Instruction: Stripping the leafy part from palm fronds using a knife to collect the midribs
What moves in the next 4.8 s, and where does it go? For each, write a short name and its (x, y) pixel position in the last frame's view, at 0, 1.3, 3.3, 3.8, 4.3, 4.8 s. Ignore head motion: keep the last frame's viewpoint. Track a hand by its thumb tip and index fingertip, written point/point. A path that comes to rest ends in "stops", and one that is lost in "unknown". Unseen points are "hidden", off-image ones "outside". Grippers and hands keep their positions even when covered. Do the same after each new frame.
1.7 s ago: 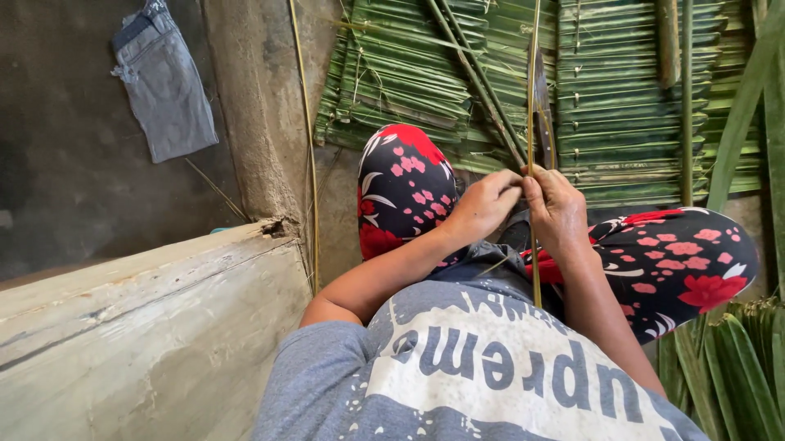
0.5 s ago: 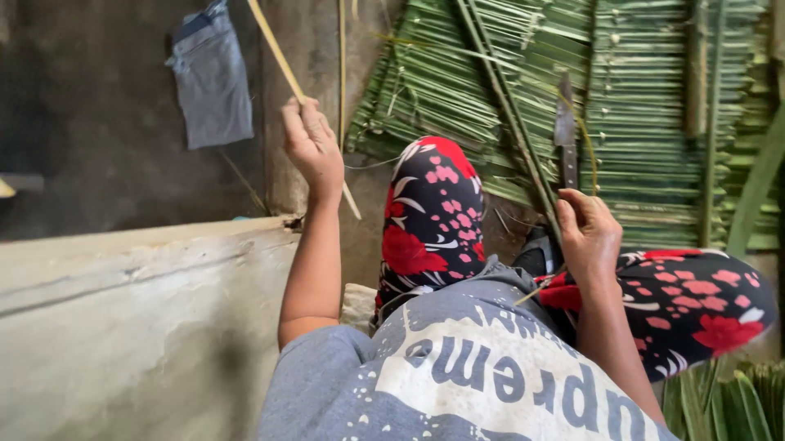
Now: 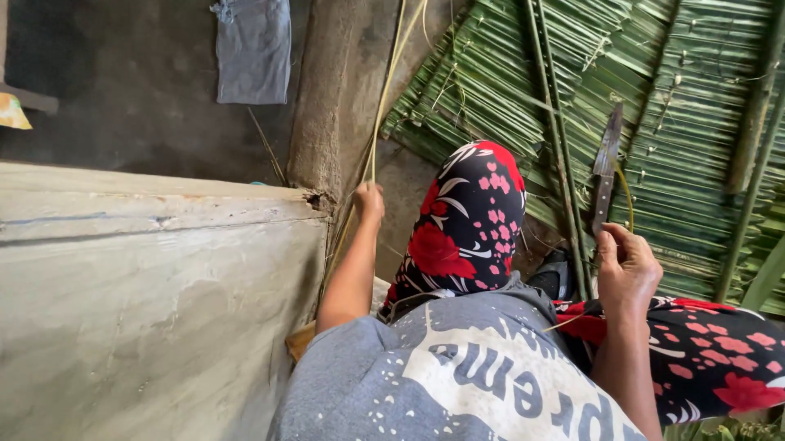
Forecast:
long yellowish cane stick: (383, 104) (341, 103) (396, 126) stops
thin flexible green-yellow strip: (628, 198) (626, 194) hidden hidden (666, 221) outside
left hand: (369, 184)/(380, 191) (343, 187)/(354, 192) unknown

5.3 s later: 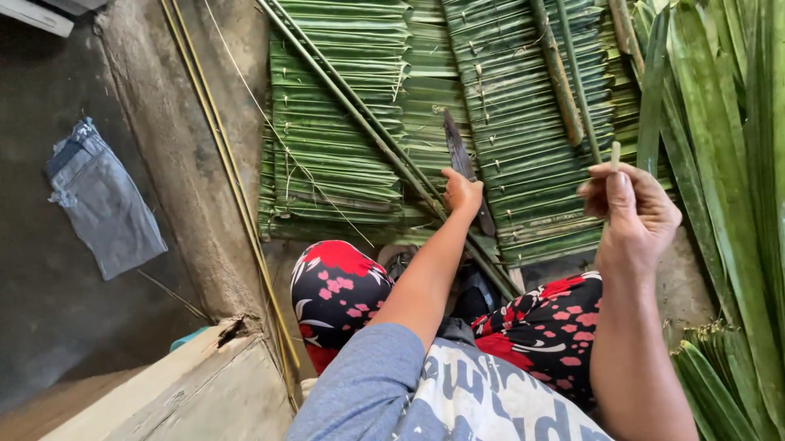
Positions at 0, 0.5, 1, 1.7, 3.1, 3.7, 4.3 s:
large knife with riveted handle: (464, 167) (482, 173) (442, 388) outside (172, 312) outside outside
thin flexible green-yellow strip: (614, 159) (613, 138) (557, 227) (460, 380) (454, 384) (454, 375) (476, 383)
left hand: (476, 183)/(451, 174) (473, 151)/(448, 144) (438, 216)/(435, 138) (376, 285)/(358, 283) (266, 196)/(266, 221) (356, 257)/(338, 273) (383, 306)/(369, 312)
right hand: (614, 173)/(603, 171) (613, 151)/(608, 139) (562, 280)/(551, 266) (424, 300)/(412, 274) (434, 298)/(424, 300) (439, 292)/(428, 285) (454, 296)/(447, 298)

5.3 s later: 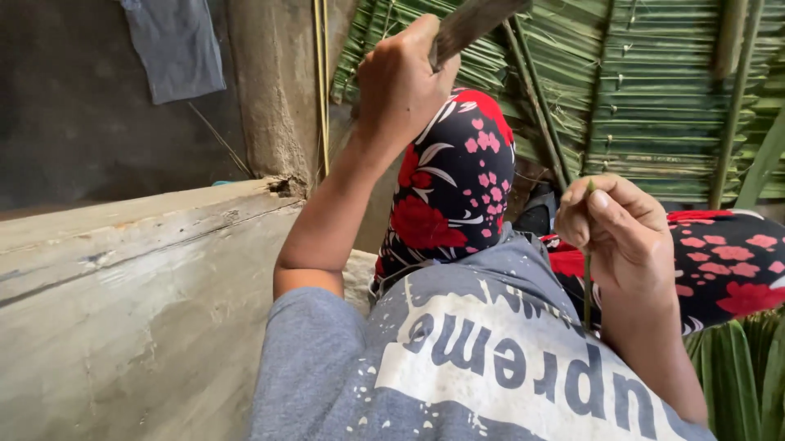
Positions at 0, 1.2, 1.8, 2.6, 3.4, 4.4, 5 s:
large knife with riveted handle: (472, 25) (573, 166) (584, 222) (524, 95) (568, 231) (567, 246) (554, 156)
thin flexible green-yellow strip: (587, 269) (607, 183) (602, 227) (596, 290) (603, 294) (615, 298) (609, 214)
left hand: (450, 40)/(437, 61) (536, 193)/(576, 143) (553, 240)/(609, 180) (509, 131)/(518, 25) (538, 250)/(595, 192) (532, 267)/(596, 206) (516, 188)/(549, 102)
right hand: (600, 198)/(577, 198) (604, 193)/(600, 176) (614, 213)/(615, 206) (591, 226)/(582, 203) (619, 226)/(610, 212) (598, 252)/(600, 240) (616, 224)/(602, 220)

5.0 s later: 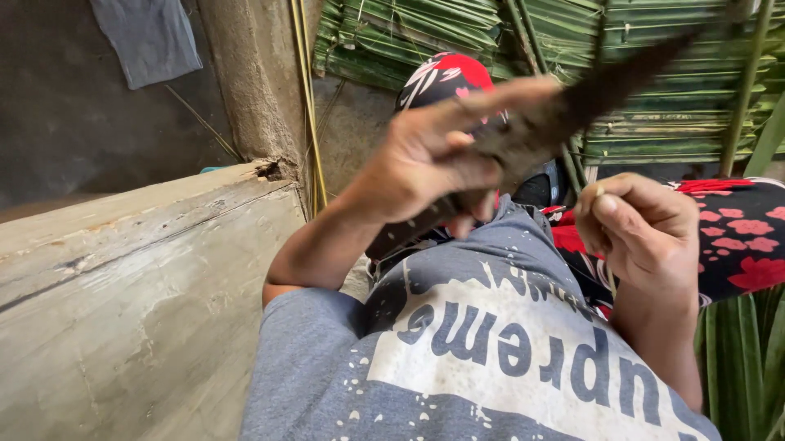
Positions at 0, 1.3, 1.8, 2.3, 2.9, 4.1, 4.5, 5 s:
large knife with riveted handle: (534, 137) (521, 110) (541, 133) (574, 220) (569, 165) (564, 201) (397, 45) (507, 61)
thin flexible green-yellow strip: (601, 192) (622, 185) (614, 225) (614, 283) (605, 214) (615, 299) (624, 237) (586, 168)
left hand: (497, 174)/(524, 78) (505, 146)/(521, 43) (515, 161)/(549, 80) (542, 236)/(603, 177) (532, 194)/(580, 113) (544, 216)/(592, 158) outside (464, 60)/(465, 42)
right hand: (608, 203)/(593, 199) (624, 193)/(613, 159) (647, 176)/(618, 178) (633, 183)/(606, 194) (617, 201)/(596, 215) (601, 195)/(617, 190) (622, 190)/(631, 164) (595, 179)/(588, 167)

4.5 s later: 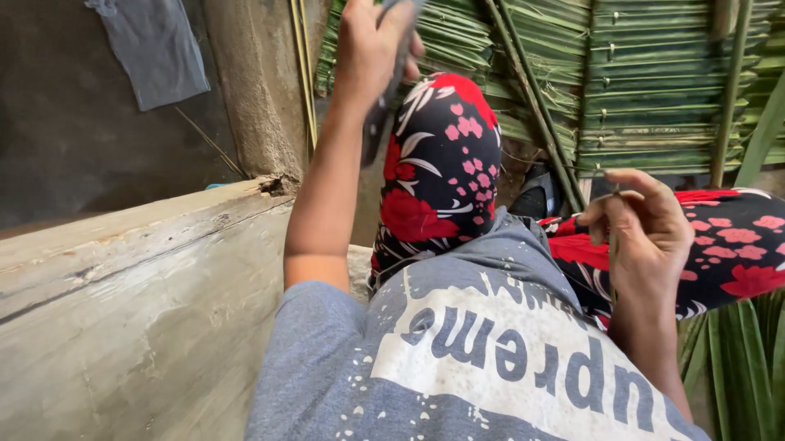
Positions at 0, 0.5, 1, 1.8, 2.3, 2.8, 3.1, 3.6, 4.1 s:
large knife with riveted handle: (392, 67) (498, 80) hidden hidden (362, 156) stops
thin flexible green-yellow strip: (614, 245) (576, 180) (568, 184) (552, 191) (551, 241) (435, 65) (409, 66) (411, 59) (372, 83)
left hand: (408, 3)/outside (458, 80)/(458, 63) (554, 145)/(569, 138) (509, 171)/(507, 177) (511, 226)/(512, 223) (404, 66)/(408, 63) (455, 91)/(447, 103) (437, 95)/(442, 93) (400, 107)/(408, 103)
right hand: (610, 200)/(617, 176) (585, 191)/(578, 179) (565, 184)/(563, 173) (570, 216)/(565, 198) (574, 247)/(573, 225) (746, 225)/(713, 241) (719, 246)/(705, 239) (704, 256)/(704, 232) (655, 243)/(648, 213)

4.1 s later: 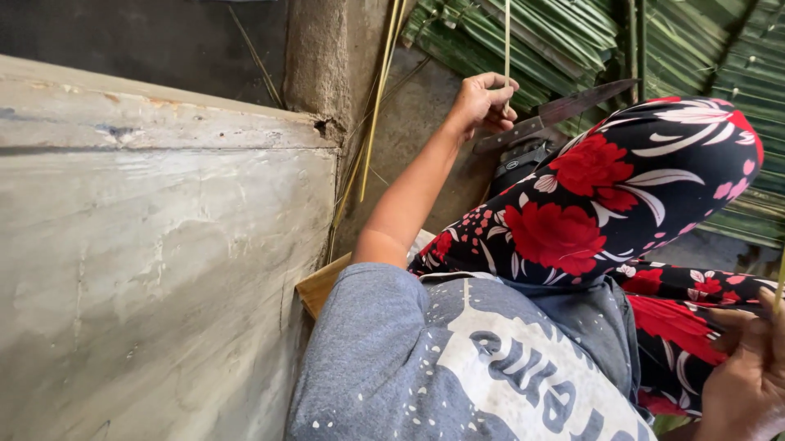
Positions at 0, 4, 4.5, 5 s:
thin flexible green-yellow strip: (507, 49) hidden outside outside
left hand: (509, 89)/(516, 89) outside (454, 48)/(460, 35) outside

